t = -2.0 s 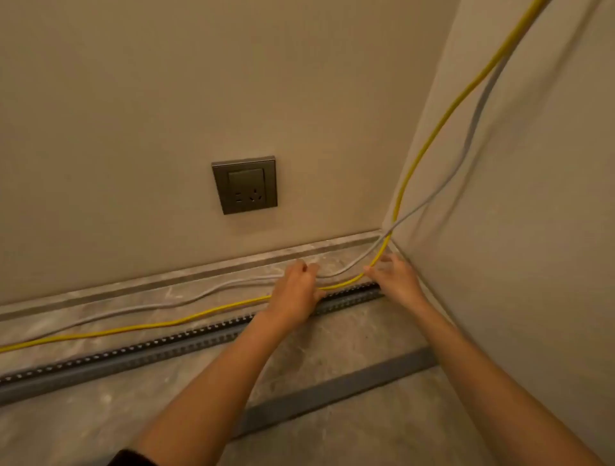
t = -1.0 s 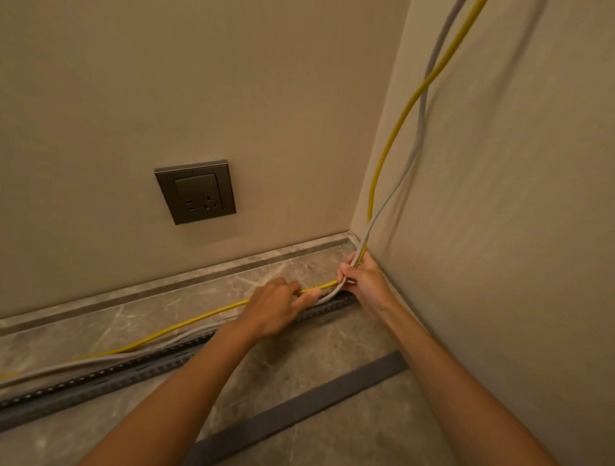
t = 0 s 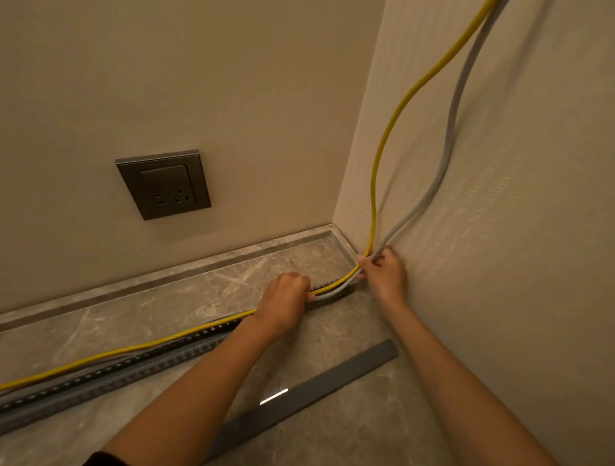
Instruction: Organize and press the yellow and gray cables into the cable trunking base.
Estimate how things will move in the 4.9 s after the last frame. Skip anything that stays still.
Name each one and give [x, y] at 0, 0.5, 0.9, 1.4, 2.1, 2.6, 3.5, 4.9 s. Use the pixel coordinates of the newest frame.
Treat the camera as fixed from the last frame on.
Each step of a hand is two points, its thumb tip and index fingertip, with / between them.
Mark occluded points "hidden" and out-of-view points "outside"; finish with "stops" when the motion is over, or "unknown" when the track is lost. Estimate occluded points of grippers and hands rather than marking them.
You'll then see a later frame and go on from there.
yellow cable: [333, 285] [327, 276] [330, 284] [324, 283] [291, 294] [259, 304] [188, 328] [201, 296]
gray cable: [334, 291] [329, 283] [334, 287] [366, 248] [366, 250] [357, 258] [357, 255] [204, 301]
slotted gray trunking base: [178, 350] [185, 341] [189, 342] [183, 337] [141, 360] [123, 371] [97, 381] [48, 359]
left hand: [311, 288]/[302, 290] [306, 277]/[301, 275] [311, 310]/[307, 294] [303, 294]/[287, 301] [247, 310]/[231, 326] [247, 298]/[234, 302] [247, 296]/[240, 304] [178, 299]/[171, 308]
right hand: [359, 258]/[360, 262] [346, 258]/[346, 259] [352, 267]/[354, 270] [350, 262]/[354, 263] [342, 266]/[360, 262] [266, 309]/[254, 292] [269, 319]/[263, 311] [230, 302]/[229, 287]

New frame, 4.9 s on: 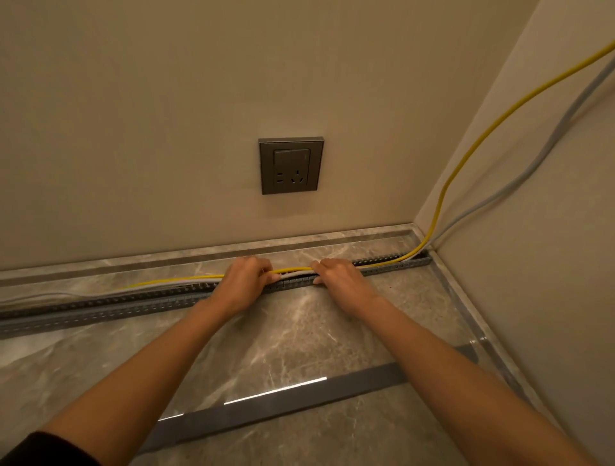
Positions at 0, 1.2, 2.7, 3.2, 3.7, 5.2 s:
yellow cable: [293, 270] [286, 279] [214, 278] [198, 283] [200, 283] [146, 288]
gray cable: [295, 275] [206, 284] [115, 297] [88, 300] outside [50, 305]
slotted gray trunking base: [187, 296] [191, 297] [122, 299] [115, 301] [117, 299] [70, 305]
left hand: [277, 268]/[268, 276] [284, 275]/[277, 273] [190, 277]/[188, 281] [155, 280]/[170, 263] [89, 280]/[95, 288] [8, 288]/[2, 299]
right hand: [316, 280]/[316, 266] [305, 288]/[289, 257] [243, 279]/[230, 259] [216, 283]/[218, 267] [131, 300]/[135, 276] [87, 301]/[97, 289]

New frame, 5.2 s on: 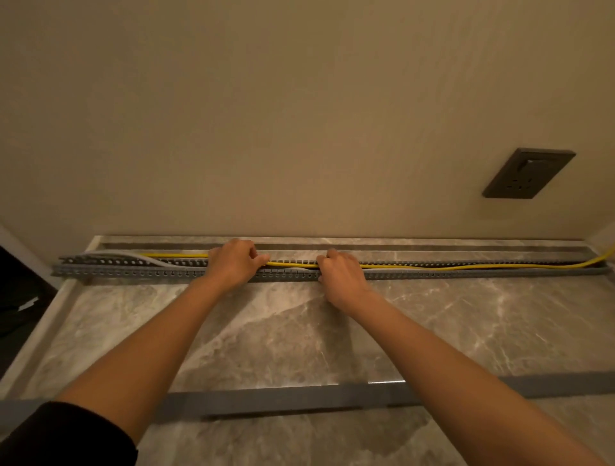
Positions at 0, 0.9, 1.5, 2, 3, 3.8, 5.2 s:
yellow cable: [375, 267] [346, 268] [304, 266] [287, 265] [286, 266] [271, 265] [280, 263]
gray cable: [293, 270] [269, 272] [309, 271] [296, 270] [299, 270] [258, 269] [285, 268]
slotted gray trunking base: [307, 273] [346, 275] [305, 274] [292, 273] [291, 274] [272, 273] [273, 271]
left hand: [268, 251]/[257, 260] [257, 261]/[251, 268] [184, 251]/[186, 258] [143, 236]/[138, 261] [144, 249]/[125, 253] [87, 237]/[83, 252] [64, 255]/[43, 262]
right hand: [323, 271]/[322, 262] [281, 276]/[281, 256] [203, 272]/[209, 259] [194, 272]/[197, 263] [193, 272]/[199, 263] [119, 273]/[123, 259] [151, 272]/[133, 265]

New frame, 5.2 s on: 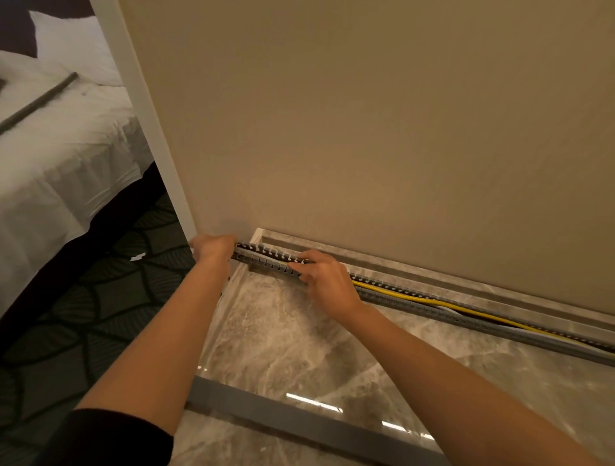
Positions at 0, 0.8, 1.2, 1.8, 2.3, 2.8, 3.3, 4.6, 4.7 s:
yellow cable: [442, 304] [437, 304] [439, 304] [475, 311] [507, 321] outside outside outside outside
gray cable: [449, 310] [449, 311] [448, 311] [458, 311] [500, 323] outside outside outside outside
slotted gray trunking base: [432, 309] [427, 310] [430, 311] [455, 315] [513, 331] [573, 349] outside outside outside
left hand: [231, 240]/[210, 241] [227, 246]/[216, 249] [226, 243]/[226, 237] [252, 236]/[250, 234] [478, 324]/[477, 310] outside outside outside outside
right hand: [309, 278]/[292, 266] [302, 270]/[287, 256] [307, 268]/[279, 248] [337, 294]/[325, 252] [525, 341]/[515, 311] outside outside outside outside

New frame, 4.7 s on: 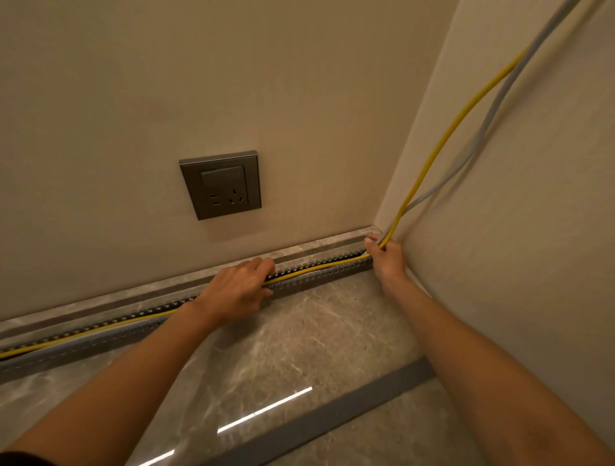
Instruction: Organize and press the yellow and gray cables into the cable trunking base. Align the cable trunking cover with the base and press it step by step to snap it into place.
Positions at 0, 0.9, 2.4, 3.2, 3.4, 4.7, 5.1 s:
yellow cable: [293, 275] [300, 261] [310, 267] [299, 268] [439, 144] stops
gray cable: [413, 204] [434, 197] [437, 189] [472, 157] stops
slotted gray trunking base: [159, 322] [181, 305] [192, 310] [203, 304] [184, 309] stops
flat gray trunking cover: [307, 426] [307, 426] [307, 426] [307, 426] [307, 426] [178, 329] [211, 275]
left hand: [274, 285]/[273, 269] [276, 275]/[274, 257] [289, 281]/[283, 267] [282, 280]/[279, 254] [339, 317]/[318, 312] [320, 274]/[324, 239] [316, 257]/[320, 232]
right hand: [366, 242]/[363, 241] [380, 231]/[376, 234] [386, 240]/[381, 240] [378, 254]/[376, 257] [387, 271]/[379, 274] [370, 245]/[372, 239] [367, 244]/[366, 239]

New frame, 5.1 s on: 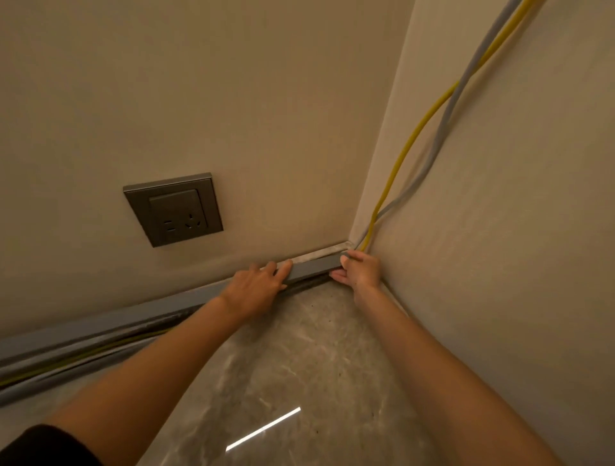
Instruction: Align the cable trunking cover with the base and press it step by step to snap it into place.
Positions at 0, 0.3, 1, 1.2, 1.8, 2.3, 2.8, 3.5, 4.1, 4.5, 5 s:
slotted gray trunking base: [135, 344] [135, 344] [130, 364] [105, 393] [150, 399] [160, 384] [163, 377] [169, 375] [126, 403] [166, 381] [155, 381]
flat gray trunking cover: [168, 306] [173, 311] [171, 328] [161, 344] [183, 354] [191, 345] [194, 332] [192, 345] [182, 355] [185, 352] [178, 351]
left hand: [287, 278]/[291, 251] [284, 280]/[285, 255] [293, 296]/[286, 282] [290, 311]/[281, 301] [327, 318]/[315, 308] [332, 305]/[327, 301] [331, 286]/[316, 305] [332, 296]/[323, 302] [334, 308]/[333, 288] [329, 312]/[325, 295] [329, 311]/[324, 305]
right hand: [342, 260]/[341, 255] [343, 257]/[340, 254] [349, 288]/[353, 273] [346, 294]/[348, 269] [352, 314]/[349, 292] [350, 301]/[345, 293] [348, 296]/[347, 293] [348, 296]/[348, 297] [347, 298]/[345, 295] stops

